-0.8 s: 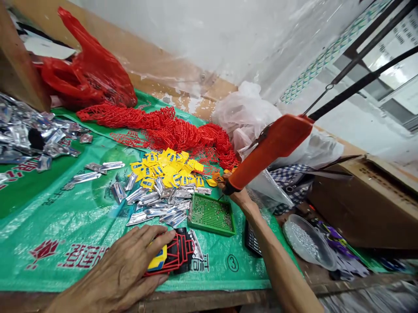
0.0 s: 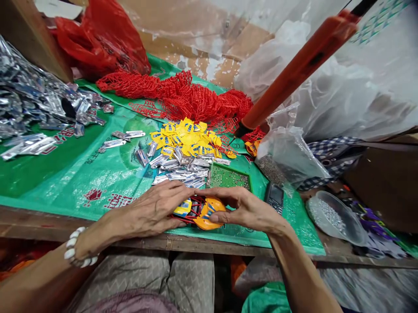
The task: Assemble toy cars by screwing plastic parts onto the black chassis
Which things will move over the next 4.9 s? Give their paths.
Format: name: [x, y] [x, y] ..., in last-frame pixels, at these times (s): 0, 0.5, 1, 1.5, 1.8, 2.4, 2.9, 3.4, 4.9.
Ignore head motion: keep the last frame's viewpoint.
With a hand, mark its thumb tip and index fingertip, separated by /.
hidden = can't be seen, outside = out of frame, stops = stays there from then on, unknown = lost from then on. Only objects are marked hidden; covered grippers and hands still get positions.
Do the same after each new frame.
black toy car chassis with red frame: [193, 210] [188, 208] [193, 207] [193, 207] [190, 209] [182, 207] [181, 208] stops
orange toy car hood: [210, 214] [204, 209] [209, 210] [207, 212] [204, 212] [196, 211] [197, 211] [197, 211] [193, 212]
left hand: [183, 220]/[198, 194] [187, 216]/[209, 209] [188, 215]/[208, 210] [188, 215]/[210, 209] [184, 223]/[204, 211] [180, 216]/[192, 212] [178, 214]/[196, 208] [183, 220]/[194, 213] [172, 214]/[191, 212]
right hand: [208, 221]/[197, 204] [203, 213]/[199, 194] [202, 224]/[208, 196] [200, 227]/[206, 196] [195, 228]/[202, 198] [210, 210]/[207, 198] [204, 210]/[207, 224] [204, 210]/[208, 220] [214, 199]/[204, 194]

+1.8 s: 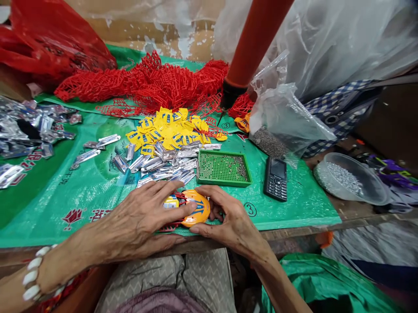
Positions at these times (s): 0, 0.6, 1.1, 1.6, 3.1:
black toy car chassis with red frame: [179, 209] [171, 208] [168, 210] stops
orange toy car hood: [195, 209] [187, 209] [185, 211] stops
left hand: [175, 224]/[195, 207] [169, 218]/[183, 211] [166, 218]/[184, 207] [171, 223]/[183, 213] [162, 217]/[179, 212]
right hand: [187, 228]/[192, 194] [198, 206]/[197, 192] [188, 209]/[199, 221] [189, 208]/[199, 217] [201, 193]/[190, 190]

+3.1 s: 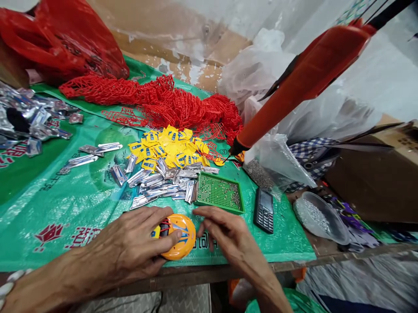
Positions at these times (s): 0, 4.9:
orange electric screwdriver: [300, 87] [275, 150]
black toy car chassis with red frame: [163, 235] [188, 227]
orange toy car hood: [180, 237] [203, 228]
left hand: [156, 242]/[177, 238] [190, 234]/[195, 233]
right hand: [202, 220]/[191, 214] [234, 156]/[243, 138]

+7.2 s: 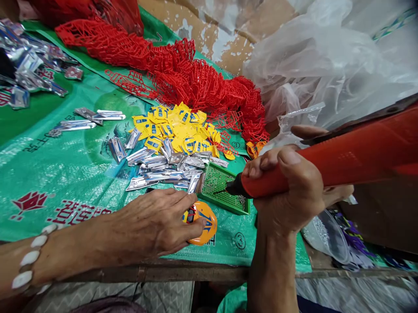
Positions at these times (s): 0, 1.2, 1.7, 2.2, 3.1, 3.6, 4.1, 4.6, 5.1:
black toy car chassis with red frame: [188, 220] [186, 218] [188, 218] [185, 218] [187, 237] [190, 223] [166, 229] [149, 222] [119, 238]
orange toy car hood: [203, 223] [202, 221] [202, 221] [201, 221] [213, 235] [224, 231] [192, 230] [179, 217] [157, 176]
left hand: [189, 226]/[197, 225] [185, 228]/[201, 222] [184, 229]/[199, 222] [187, 232]/[204, 221] [192, 242]/[216, 214] [182, 239]/[196, 196] [168, 238]/[191, 200] [159, 230]/[171, 190] [103, 223]/[150, 210]

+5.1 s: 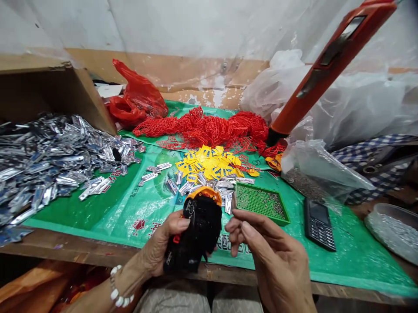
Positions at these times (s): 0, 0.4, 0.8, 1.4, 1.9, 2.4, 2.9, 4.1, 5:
black toy car chassis with red frame: [195, 233] [199, 250] [198, 251] [199, 245] [164, 226] [162, 231] [166, 228] [217, 230] [208, 236]
orange toy car hood: [206, 194] [213, 207] [212, 208] [212, 204] [179, 190] [175, 193] [177, 192] [229, 219] [207, 219]
chrome side trim piece: hidden hidden hidden hidden hidden hidden hidden [255, 235] [208, 229]
left hand: [189, 219]/[205, 219] [189, 228]/[222, 248] [190, 228]/[222, 250] [194, 217]/[217, 237] [167, 201]/[176, 214] [159, 202]/[176, 213] [167, 202]/[175, 202] [216, 247]/[227, 215] [211, 249]/[210, 200]
right hand: [240, 225]/[231, 215] [224, 209]/[215, 214] [226, 210]/[217, 221] [221, 204]/[216, 217] [211, 219]/[210, 219] [208, 203]/[200, 199] [203, 198]/[200, 196] [262, 242]/[257, 235] [215, 231]/[208, 226]

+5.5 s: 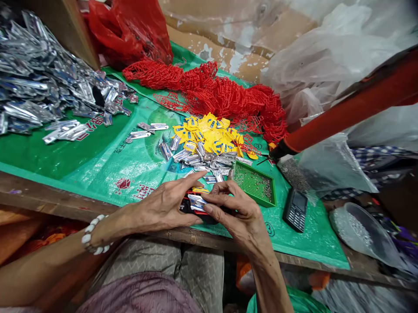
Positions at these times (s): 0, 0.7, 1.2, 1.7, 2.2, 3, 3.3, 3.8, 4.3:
black toy car chassis with red frame: [199, 206] [214, 208] [212, 207] [212, 206] [213, 207] [213, 208] [213, 206] [208, 205] [207, 204]
orange toy car hood: [202, 191] [230, 205] [228, 206] [228, 206] [228, 206] [227, 206] [228, 206] [226, 207] [226, 201]
chrome side trim piece: [198, 203] [207, 203] [207, 204] [207, 204] [206, 204] [208, 204] [210, 203] [201, 202] [203, 202]
left hand: [200, 219]/[209, 172] [204, 199]/[205, 203] [202, 197]/[200, 205] [203, 198]/[199, 209] [201, 198]/[198, 208] [205, 196]/[200, 206] [205, 195]/[205, 198] [202, 200]/[213, 190] [206, 198]/[211, 193]
right hand: [205, 205]/[201, 194] [216, 211]/[215, 195] [216, 212]/[217, 195] [217, 211]/[216, 194] [215, 212]/[216, 194] [216, 211]/[216, 195] [215, 210]/[215, 195] [214, 205]/[211, 198] [241, 195]/[238, 188]

